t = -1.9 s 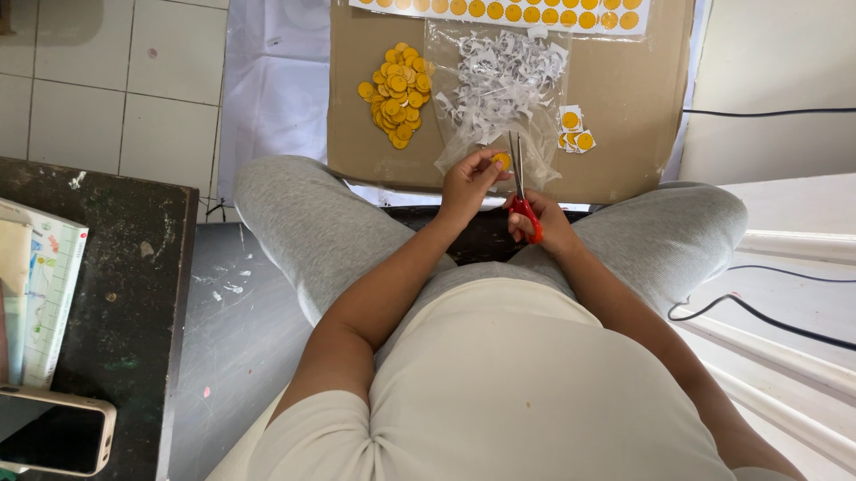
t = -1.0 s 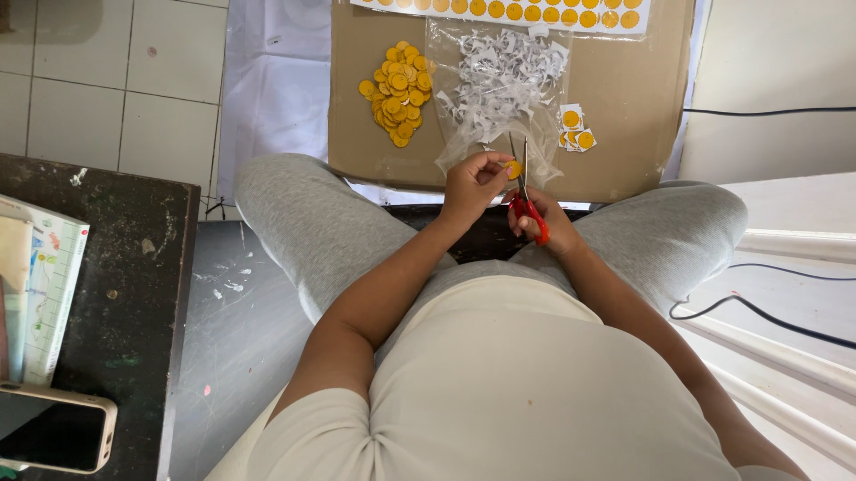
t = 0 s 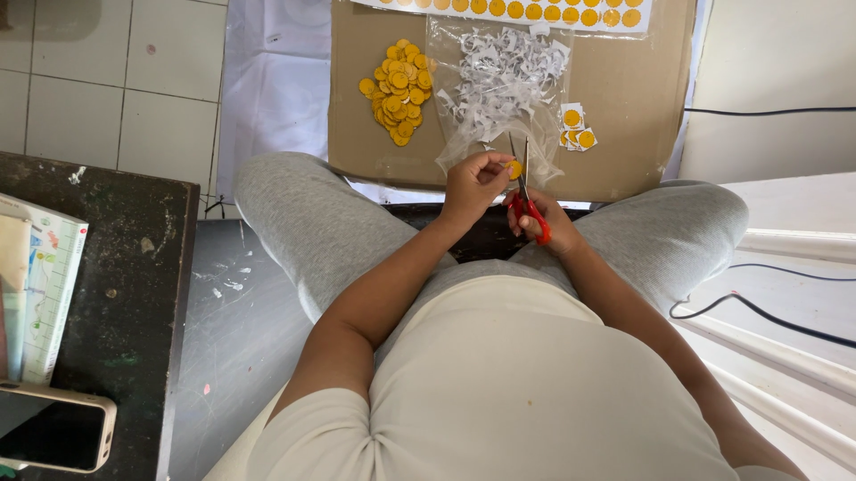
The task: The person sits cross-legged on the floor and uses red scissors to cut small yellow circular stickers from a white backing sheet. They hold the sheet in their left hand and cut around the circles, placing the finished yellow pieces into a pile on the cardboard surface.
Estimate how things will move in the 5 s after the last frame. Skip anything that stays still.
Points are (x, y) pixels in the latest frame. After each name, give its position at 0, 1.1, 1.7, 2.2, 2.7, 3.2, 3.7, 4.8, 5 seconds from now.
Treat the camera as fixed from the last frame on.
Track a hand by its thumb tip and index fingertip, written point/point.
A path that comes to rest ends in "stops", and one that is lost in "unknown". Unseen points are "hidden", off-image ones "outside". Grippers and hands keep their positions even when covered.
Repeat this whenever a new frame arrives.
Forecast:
red-handled scissors: (523, 198) (526, 196) (524, 196) (523, 197) (521, 197) (523, 197) (525, 194) (597, 157) (605, 152)
round yellow sticker: (515, 170) (517, 170) (512, 168) (511, 168) (508, 167) (509, 167) (516, 168) (395, 105) (391, 107)
left hand: (511, 173)/(511, 160) (510, 175)/(509, 162) (504, 168)/(506, 156) (501, 166)/(506, 154) (500, 165)/(505, 154) (501, 166)/(507, 153) (506, 169)/(509, 156) (391, 113)/(390, 102) (383, 112)/(384, 102)
right hand: (521, 222)/(507, 201) (518, 214)/(509, 199) (516, 217)/(508, 204) (515, 222)/(507, 205) (515, 222)/(507, 207) (514, 219)/(508, 206) (515, 213)/(509, 203) (566, 181)/(580, 156) (574, 161)/(596, 148)

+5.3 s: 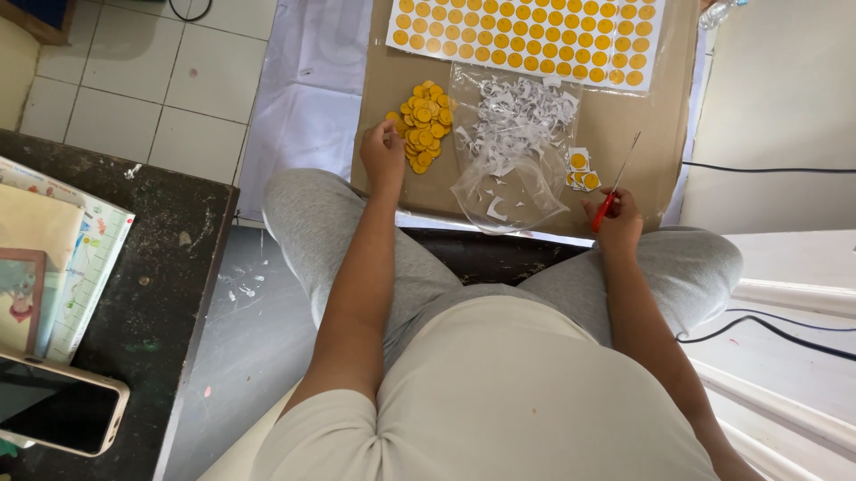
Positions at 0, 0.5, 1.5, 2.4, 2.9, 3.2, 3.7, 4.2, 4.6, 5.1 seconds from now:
red-handled scissors: (613, 194) (606, 180) (603, 211) (531, 249) (530, 242) (535, 240) stops
yellow sticker on white backing square: (590, 180) (590, 180) (587, 203) (505, 196) (510, 198) (518, 209) (523, 212) stops
left hand: (392, 136)/(393, 123) (443, 155)/(449, 146) (531, 217)/(530, 208) (503, 195)/(501, 188) (505, 199)/(505, 184) (514, 208)/(510, 199) stops
right hand: (583, 202)/(606, 192) (585, 193)/(615, 171) (578, 216)/(608, 192) (514, 274)/(521, 250) (514, 264)/(517, 240) (521, 262)/(519, 240) (525, 259)/(517, 240) stops

